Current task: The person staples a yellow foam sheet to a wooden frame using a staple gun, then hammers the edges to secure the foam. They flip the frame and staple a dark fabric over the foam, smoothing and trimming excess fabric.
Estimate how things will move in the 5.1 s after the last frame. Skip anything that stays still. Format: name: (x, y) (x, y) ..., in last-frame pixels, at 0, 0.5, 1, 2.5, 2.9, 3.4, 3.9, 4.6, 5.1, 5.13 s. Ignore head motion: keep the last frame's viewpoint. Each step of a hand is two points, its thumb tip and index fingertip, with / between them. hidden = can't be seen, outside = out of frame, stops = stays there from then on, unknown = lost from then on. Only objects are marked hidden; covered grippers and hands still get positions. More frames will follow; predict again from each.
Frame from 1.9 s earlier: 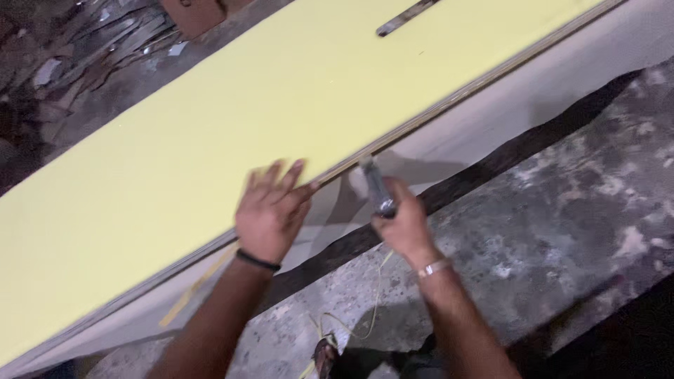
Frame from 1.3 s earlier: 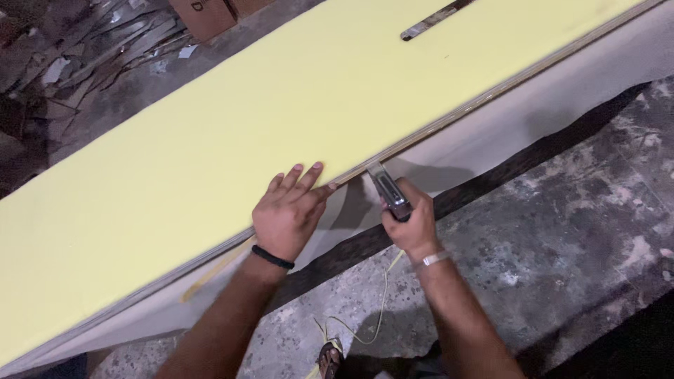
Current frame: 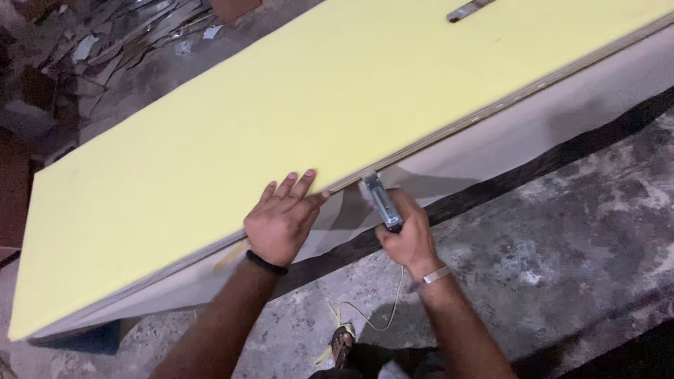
metal staple gun with red handle: (382, 202) (369, 213) (370, 215) (321, 237) (323, 238) (311, 240) (309, 245) (289, 251) (279, 251) (281, 251)
thin tan tack strip: (332, 192) (314, 198) (299, 202) (247, 225) (247, 222) (227, 238) (223, 243) (219, 245) (228, 238) (227, 239)
left hand: (321, 204)/(320, 195) (305, 210)/(306, 203) (293, 217)/(294, 209) (260, 231)/(249, 235) (259, 233)/(255, 230) (236, 240)/(226, 246) (237, 242)/(232, 238) (223, 251)/(222, 245) stops
right hand: (382, 221)/(379, 197) (371, 240)/(371, 206) (365, 232)/(367, 218) (323, 254)/(318, 227) (323, 250)/(324, 231) (312, 267)/(305, 236) (305, 268)/(298, 241) (290, 275)/(284, 248) (277, 261)/(280, 253) (279, 261)/(281, 253)

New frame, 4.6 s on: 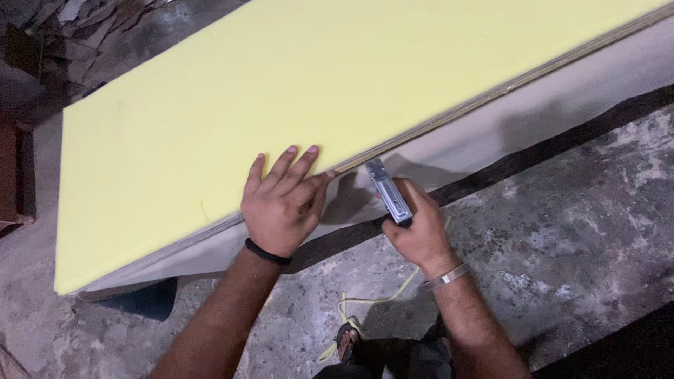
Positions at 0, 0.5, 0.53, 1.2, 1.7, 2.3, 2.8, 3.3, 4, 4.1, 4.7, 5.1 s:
metal staple gun with red handle: (389, 192) (380, 191) (380, 192) (365, 199) (356, 205) (339, 210) (361, 223) outside hidden hidden hidden hidden
thin tan tack strip: (374, 155) (384, 147) (385, 147) (380, 151) (377, 153) (389, 150) stops
left hand: (325, 186)/(326, 177) (324, 183)/(321, 178) (323, 184)/(320, 178) (317, 185)/(303, 191) (319, 181)/(306, 188) (278, 198)/(290, 167) (290, 200)/(293, 169) (520, 213)/(535, 186) unknown
right hand: (388, 219)/(385, 188) (377, 202)/(382, 193) (377, 203)/(382, 194) (360, 215)/(363, 205) (353, 218)/(355, 205) (341, 235)/(339, 204) (359, 259)/(357, 227) outside unknown

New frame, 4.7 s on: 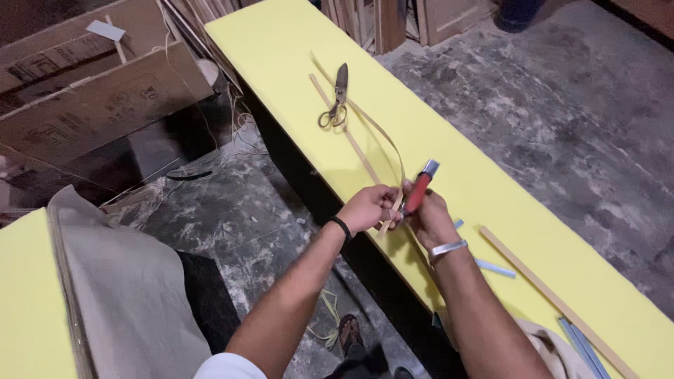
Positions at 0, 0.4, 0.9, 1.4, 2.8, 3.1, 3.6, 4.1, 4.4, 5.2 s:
metal staple gun with red handle: (418, 189) (417, 191) (444, 221) outside outside outside outside outside outside outside
thin tan tack strip: (388, 142) (375, 158) (339, 239) outside outside outside outside outside outside outside
left hand: (391, 216)/(397, 203) (365, 249)/(374, 239) outside outside outside outside outside outside outside outside
right hand: (408, 187)/(403, 191) (394, 187)/(403, 183) (414, 215)/(423, 201) outside outside outside outside outside outside outside

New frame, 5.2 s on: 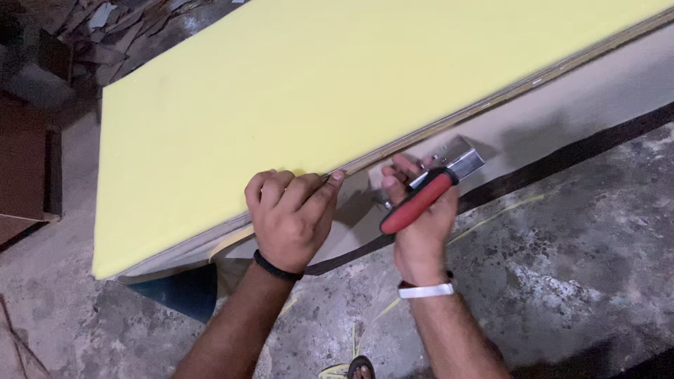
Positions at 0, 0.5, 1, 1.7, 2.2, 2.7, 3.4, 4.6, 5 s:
metal staple gun with red handle: (434, 184) (446, 195) (426, 210) (438, 211) (427, 192) (411, 203) (392, 193) (379, 217) (359, 209)
thin tan tack strip: (276, 216) (309, 222) (296, 231) (280, 226) (293, 224) (292, 215) (288, 216) (273, 222) (267, 217)
left hand: (336, 187)/(336, 179) (354, 212)/(352, 194) (356, 220)/(347, 219) (335, 204)/(321, 194) (360, 196)/(357, 185) (358, 174)/(358, 168) (360, 172)/(363, 163) (305, 201)/(301, 193) (294, 208)/(295, 195)
right hand: (389, 174)/(415, 160) (389, 190)/(410, 180) (382, 207)/(394, 199) (425, 218)/(452, 201) (377, 185)/(398, 175) (395, 245)/(413, 183) (395, 222)/(396, 184) (374, 241)/(372, 203) (354, 222)/(356, 207)

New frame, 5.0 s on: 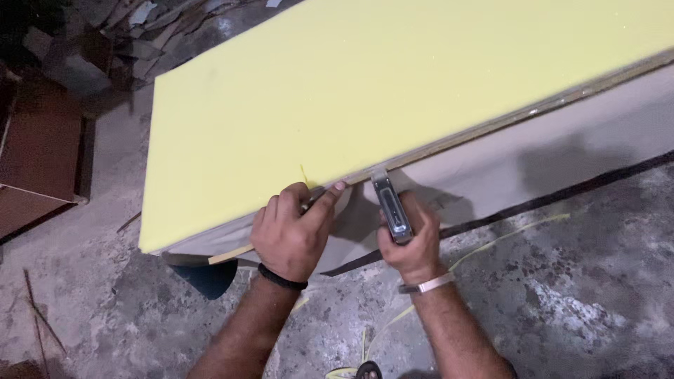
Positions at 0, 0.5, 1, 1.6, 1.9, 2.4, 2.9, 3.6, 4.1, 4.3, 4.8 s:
metal staple gun with red handle: (391, 207) (376, 212) (359, 222) (338, 231) (338, 227) (323, 239) (327, 227) (296, 235) (303, 234) (306, 233) (289, 245)
thin tan tack strip: (305, 207) (298, 202) (302, 200) (288, 204) (287, 203) (277, 206) (262, 212) (244, 218) (226, 233) (219, 232) (213, 234)
left hand: (332, 201)/(334, 187) (299, 206)/(292, 208) (298, 207)/(292, 205) (272, 215)/(263, 214) (274, 215)/(267, 212) (241, 234)/(234, 227) (234, 233)/(236, 221) (226, 239)/(229, 225) (181, 265)/(182, 244) (173, 257)/(171, 245) (195, 247)/(193, 240)
right hand: (385, 220)/(388, 206) (374, 237)/(376, 209) (358, 250)/(362, 212) (338, 257)/(341, 221) (334, 243)/(336, 226) (320, 270)/(320, 235) (319, 246)/(321, 229) (289, 253)/(293, 238) (292, 252)/(296, 244) (292, 252)/(295, 248) (281, 278)/(281, 246)

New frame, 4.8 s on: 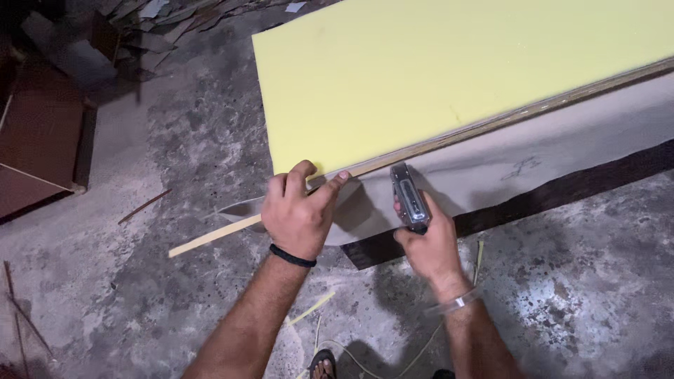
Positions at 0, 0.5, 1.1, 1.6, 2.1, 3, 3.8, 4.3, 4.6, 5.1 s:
metal staple gun with red handle: (410, 197) (408, 193) (388, 204) (377, 213) (360, 216) (349, 216) (333, 229) (326, 228) (313, 232) (312, 232)
thin tan tack strip: (360, 171) (361, 169) (359, 171) (345, 184) (336, 180) (330, 180) (323, 187) (326, 183) (325, 188) (321, 186)
left hand: (337, 185)/(340, 176) (338, 185)/(340, 177) (331, 189)/(337, 178) (319, 196)/(310, 191) (307, 197)/(296, 194) (291, 202)/(290, 193) (292, 205)/(285, 193) (280, 201)/(279, 184) stops
right hand: (398, 230)/(401, 198) (400, 216)/(402, 197) (381, 217)/(381, 206) (365, 230)/(368, 212) (351, 243)/(354, 213) (340, 230)/(342, 215) (320, 247)/(323, 225) (319, 251)/(326, 224) (304, 258)/(315, 222) (302, 256)/(313, 222)

